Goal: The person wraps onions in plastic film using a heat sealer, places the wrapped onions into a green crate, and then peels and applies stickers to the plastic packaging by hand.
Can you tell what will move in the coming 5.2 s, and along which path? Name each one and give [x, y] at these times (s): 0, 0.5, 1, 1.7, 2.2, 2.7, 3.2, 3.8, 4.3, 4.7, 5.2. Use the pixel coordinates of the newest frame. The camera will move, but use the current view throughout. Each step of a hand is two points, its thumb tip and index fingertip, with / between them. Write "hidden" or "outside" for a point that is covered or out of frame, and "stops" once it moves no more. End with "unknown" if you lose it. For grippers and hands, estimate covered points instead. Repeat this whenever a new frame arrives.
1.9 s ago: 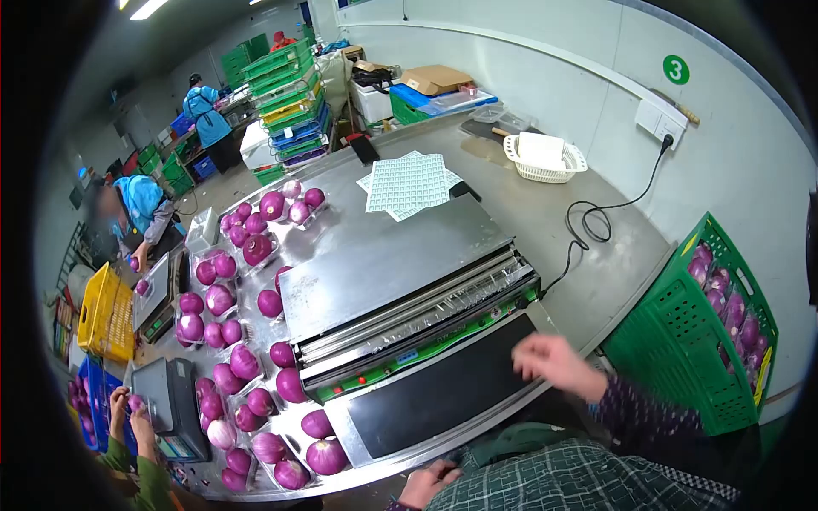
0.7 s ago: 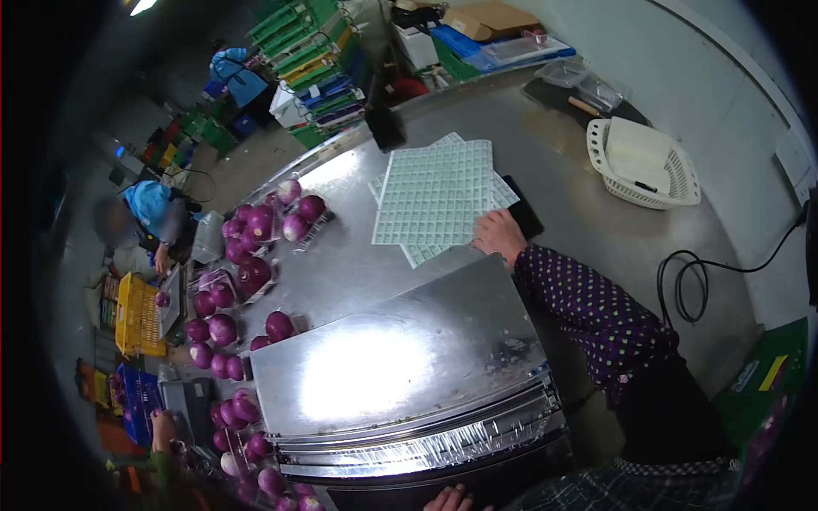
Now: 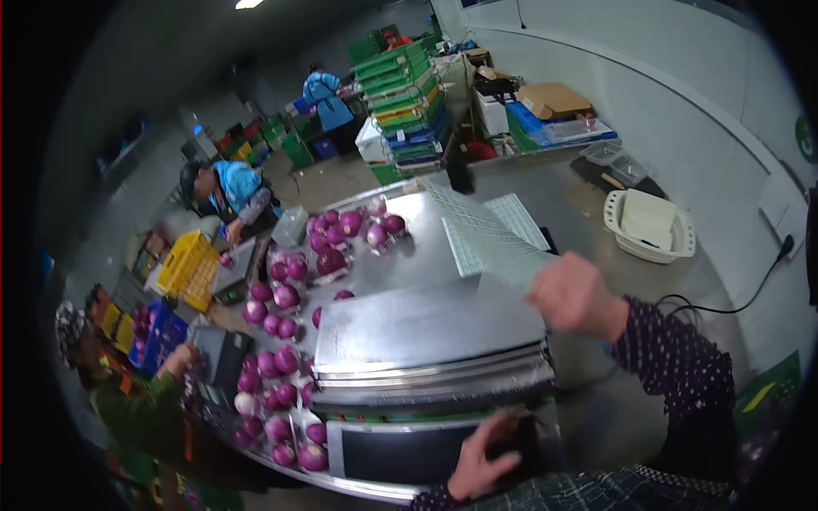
sheet of green and white stickers: [492, 240] [539, 460] [628, 500] [718, 473] outside hidden hidden hidden hidden hidden hidden
left hand: [515, 449]/[506, 420] [511, 489]/[516, 480] [564, 507]/[564, 497] [711, 466]/[708, 460] outside unknown
right hand: [538, 299]/[545, 300] [593, 464]/[616, 419] [693, 474]/[697, 454] unknown

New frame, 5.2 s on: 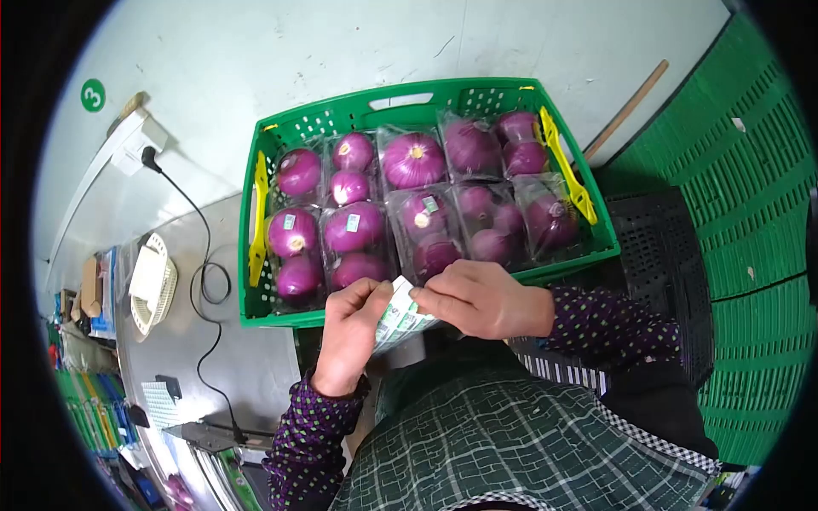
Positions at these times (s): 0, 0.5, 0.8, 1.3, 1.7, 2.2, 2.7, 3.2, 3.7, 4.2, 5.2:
sheet of green and white stickers: [403, 319] [428, 324] [419, 317] [423, 330] [452, 314] [431, 309] [403, 319] [409, 310] [414, 298] [423, 295] [423, 302]
left hand: [386, 286]/[397, 301] [388, 280]/[397, 299] [382, 278]/[388, 295] [403, 288]/[402, 302] [406, 277]/[402, 295] [386, 266]/[385, 281] [372, 270]/[375, 281] [359, 257]/[361, 268] [355, 251]/[358, 265] [351, 253]/[356, 269] [349, 257]/[353, 273]
right hand: [444, 317]/[419, 298] [498, 204]/[495, 193] [464, 255]/[453, 223] [451, 319]/[437, 297] [541, 194]/[539, 187] [478, 261]/[464, 226] [450, 303]/[420, 283] [427, 280]/[404, 259] [428, 249]/[416, 242] [463, 110]/[462, 102] [521, 112]/[519, 109]

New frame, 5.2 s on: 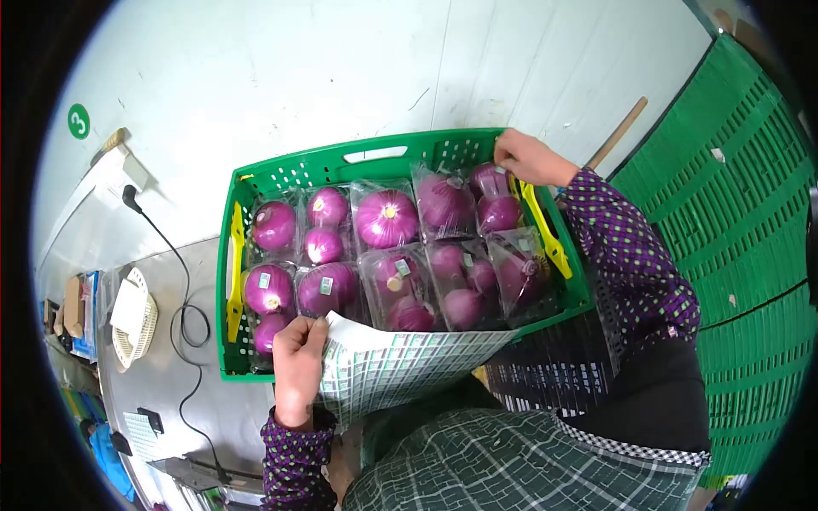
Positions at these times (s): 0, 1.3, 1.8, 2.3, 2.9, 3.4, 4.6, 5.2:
sheet of green and white stickers: [396, 367] [365, 369] [362, 358] [334, 361] [340, 357] [310, 369] [308, 386] [317, 377]
left hand: [323, 323]/[328, 337] [309, 319]/[316, 329] [284, 324]/[292, 336] [259, 326]/[269, 336] [242, 341]/[255, 351] [221, 341]/[231, 348] [221, 338]/[229, 342] [227, 330]/[233, 333]
right hand: [498, 167]/[495, 164] [404, 334]/[392, 327] [383, 194]/[377, 176] [352, 337]/[325, 321] [322, 194]/[322, 191] [296, 256]/[280, 246] [299, 321]/[280, 317] [313, 312]/[294, 310]

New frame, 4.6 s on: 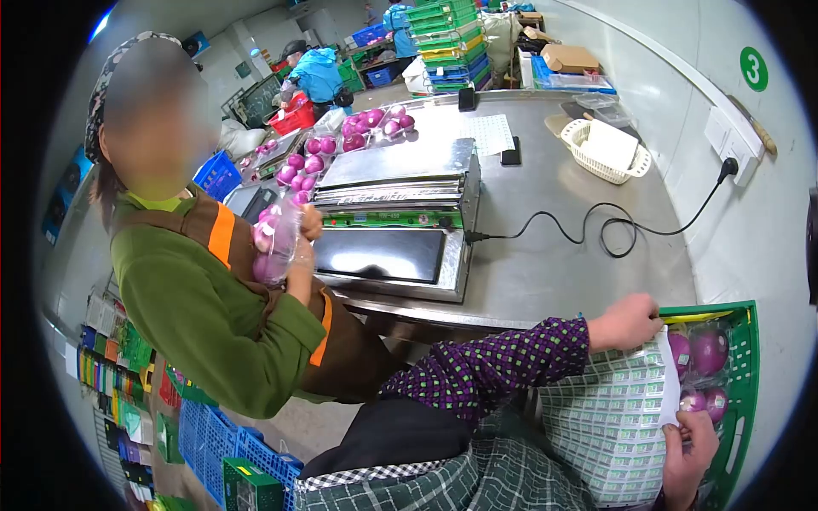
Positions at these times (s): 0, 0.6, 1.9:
sheet of green and white stickers: [607, 415] [612, 425] [642, 424]
left hand: [657, 324]/[648, 326] [665, 333]/[656, 334] [670, 329]/[661, 339]

